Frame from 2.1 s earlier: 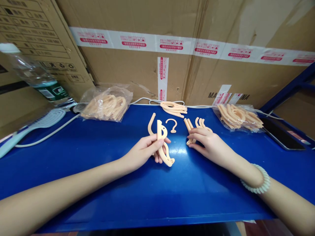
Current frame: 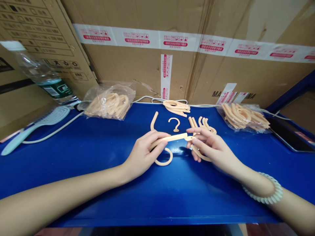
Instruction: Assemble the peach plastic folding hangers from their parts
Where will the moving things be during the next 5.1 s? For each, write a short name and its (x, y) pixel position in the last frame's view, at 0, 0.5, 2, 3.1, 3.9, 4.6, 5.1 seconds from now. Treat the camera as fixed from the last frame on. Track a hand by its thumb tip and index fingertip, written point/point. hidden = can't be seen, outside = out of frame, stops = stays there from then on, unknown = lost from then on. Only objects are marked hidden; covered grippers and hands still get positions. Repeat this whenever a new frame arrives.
peach folding hanger section: (177, 138) (178, 154) (162, 149) (165, 150) (162, 155) (155, 127) (151, 126)
peach hanger end piece: (198, 148) (196, 170) (208, 127) (208, 129) (208, 129) hidden hidden
peach hanger hook: hidden hidden (173, 150) (186, 139) (194, 152) (192, 149) (190, 143)
left hand: (165, 140)/(170, 139) (169, 153)/(168, 151) (166, 136)/(162, 135) (164, 138)/(161, 127) (173, 163)/(175, 166) (163, 143)/(165, 147) (152, 134)/(159, 128)
right hand: (191, 139)/(186, 133) (180, 156)/(180, 167) (210, 123)/(203, 125) (182, 164)/(179, 158) (178, 172)/(185, 171) (185, 156)/(187, 154) (186, 153)/(185, 151)

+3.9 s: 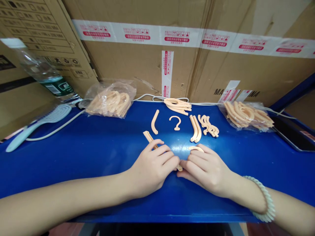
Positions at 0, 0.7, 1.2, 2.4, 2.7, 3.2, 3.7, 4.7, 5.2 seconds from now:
peach folding hanger section: (162, 153) (148, 123) (148, 123) (151, 118) (159, 120) stops
peach hanger hook: (195, 150) (192, 147) (190, 142) (214, 130) (216, 129) (216, 131) (214, 131) hidden hidden
left hand: (174, 162)/(176, 164) (164, 141)/(166, 145) (153, 133)/(160, 127) (160, 134)/(164, 131) (159, 133)/(164, 130) (160, 134)/(164, 131) (160, 134)/(164, 131) (160, 135)/(163, 131) (161, 139)/(167, 135)
right hand: (179, 170)/(185, 169) (186, 155)/(188, 153) (187, 151)/(187, 149) (211, 137)/(205, 127) (214, 140)/(204, 130) (228, 134)/(207, 126) (213, 135)/(204, 131) (195, 136)/(194, 134) (198, 133)/(197, 133)

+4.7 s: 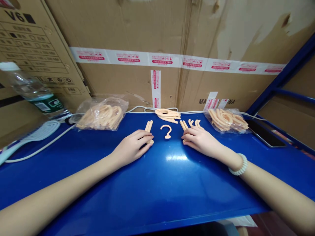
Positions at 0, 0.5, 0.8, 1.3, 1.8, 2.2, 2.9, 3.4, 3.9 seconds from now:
peach folding hanger: (168, 116) (168, 116) (168, 116) (168, 116) (168, 116) (168, 116) (167, 115) (176, 122) (171, 163)
left hand: (152, 143)/(154, 139) (152, 147)/(158, 142) (159, 162)/(165, 161) (158, 161)/(165, 160) (157, 159)/(156, 163) (159, 162)/(152, 165) (156, 159)/(160, 161) (154, 155)/(160, 156) (169, 162)/(169, 159)
right hand: (184, 141)/(183, 140) (185, 138)/(185, 139) (189, 138)/(189, 141) (191, 157)/(195, 158) (191, 156)/(195, 159) (189, 153)/(194, 156) (172, 117)/(171, 114) (187, 118)/(187, 113) (179, 150)/(174, 131)

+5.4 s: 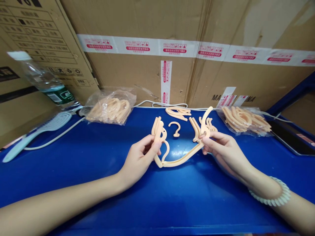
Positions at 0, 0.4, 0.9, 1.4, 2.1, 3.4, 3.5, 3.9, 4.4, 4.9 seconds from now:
peach folding hanger: (178, 156) (181, 160) (171, 175) (168, 178) (153, 170) (163, 164) (162, 163) (169, 167) (169, 158) (167, 154)
peach hanger end piece: (206, 121) (212, 147) (211, 162) (209, 174) (232, 108) (205, 129) (205, 129) hidden hidden hidden
peach curved hanger arm: hidden hidden hidden hidden hidden hidden hidden hidden (193, 157) (199, 155)
left hand: (162, 141)/(163, 147) (174, 162)/(173, 158) (179, 166)/(181, 170) (176, 165)/(172, 175) (171, 146)/(171, 155) (168, 138)/(173, 143) (166, 136)/(172, 140) (174, 157)/(178, 147) (172, 154)/(174, 157) (175, 150)/(171, 159)
right hand: (200, 140)/(200, 140) (191, 155)/(193, 155) (187, 165)/(184, 165) (190, 168)/(181, 169) (222, 119)/(218, 107) (178, 191)/(167, 188) (177, 189)/(168, 185) (177, 181)/(174, 183) (181, 172)/(181, 173) (184, 163)/(186, 169)

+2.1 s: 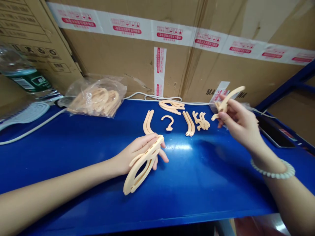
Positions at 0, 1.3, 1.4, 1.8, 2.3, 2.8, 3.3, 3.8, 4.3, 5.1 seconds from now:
peach folding hanger: (143, 164) (155, 157) (155, 157) (161, 160) (162, 151) (160, 148) (159, 146) (157, 142) (157, 143) (158, 144)
peach hanger end piece: (227, 101) (199, 122) (199, 122) hidden hidden hidden hidden hidden hidden hidden
peach curved hanger arm: hidden hidden hidden hidden (183, 151) (191, 148) (192, 145) (201, 138) (189, 122) (190, 121)
left hand: (163, 139)/(163, 148) (160, 131)/(165, 136) (159, 129)/(165, 134) (166, 150)/(171, 140) (165, 147)/(167, 150) (167, 143)/(163, 152) (165, 142)/(161, 150) (162, 137)/(158, 147) (163, 137)/(162, 147) (165, 138)/(162, 148)
right hand: (216, 113)/(213, 100) (169, 183)/(159, 181) (169, 182)/(159, 179) (169, 174)/(165, 176) (173, 165)/(174, 166) (177, 156)/(178, 162) (179, 156)/(178, 160) (184, 146)/(180, 146) (190, 133)/(182, 134) (188, 136)/(181, 133)

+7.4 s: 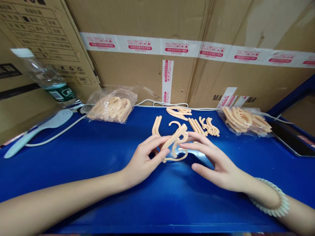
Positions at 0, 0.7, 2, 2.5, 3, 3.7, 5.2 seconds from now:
peach folding hanger: (175, 142) (178, 153) (178, 157) (156, 150) (160, 149) (168, 154) (153, 144)
peach hanger end piece: hidden (197, 164) (193, 161) (219, 142) (211, 128) stops
peach hanger hook: hidden hidden hidden (161, 156) (169, 147) (185, 143) (198, 153)
left hand: (169, 148)/(175, 138) (169, 152)/(177, 146) (175, 158)/(166, 159) (166, 136)/(167, 142) (162, 134)/(161, 135) (167, 138)/(165, 134) (169, 162)/(170, 165)
right hand: (192, 164)/(180, 148) (186, 152)/(187, 158) (184, 160)/(191, 171) (213, 130)/(210, 134) (216, 129)/(208, 129) (184, 165)/(180, 160) (190, 156)/(191, 153)

